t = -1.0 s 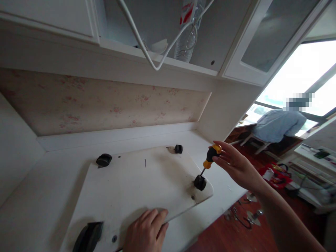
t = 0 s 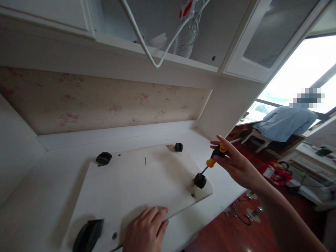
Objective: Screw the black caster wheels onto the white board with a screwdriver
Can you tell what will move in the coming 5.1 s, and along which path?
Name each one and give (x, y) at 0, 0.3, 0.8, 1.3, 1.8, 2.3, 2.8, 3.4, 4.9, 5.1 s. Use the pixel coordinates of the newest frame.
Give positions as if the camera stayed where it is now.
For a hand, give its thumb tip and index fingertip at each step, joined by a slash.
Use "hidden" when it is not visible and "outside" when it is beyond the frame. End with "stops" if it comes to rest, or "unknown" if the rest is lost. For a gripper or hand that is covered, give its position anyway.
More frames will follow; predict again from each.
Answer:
right hand: (215, 156)/(214, 139) (211, 157)/(213, 143) (209, 156)/(215, 143) (214, 155)/(212, 142) (215, 153)/(212, 141) (208, 153)/(212, 144) (216, 153)/(212, 141) (214, 154)/(213, 141) (212, 158)/(214, 143) (212, 158)/(212, 142)

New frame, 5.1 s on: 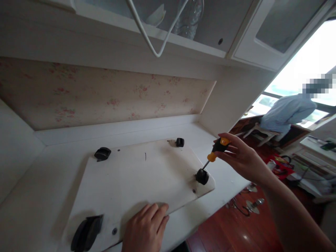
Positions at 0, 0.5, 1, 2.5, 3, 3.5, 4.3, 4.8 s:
yellow and black screwdriver: (214, 153) (216, 152) (216, 153) (217, 153) (216, 153) (226, 140) (243, 158) (210, 193)
white board with black caster wheels: (143, 183) (143, 183) (143, 183) (143, 183) (143, 183) (145, 183) (163, 155) (175, 138)
right hand: (216, 154)/(217, 137) (216, 152)/(218, 136) (219, 150)/(218, 136) (217, 151)/(218, 137) (216, 151)/(215, 136) (230, 139)/(235, 125) (259, 165)/(277, 164) (215, 200)/(220, 198)

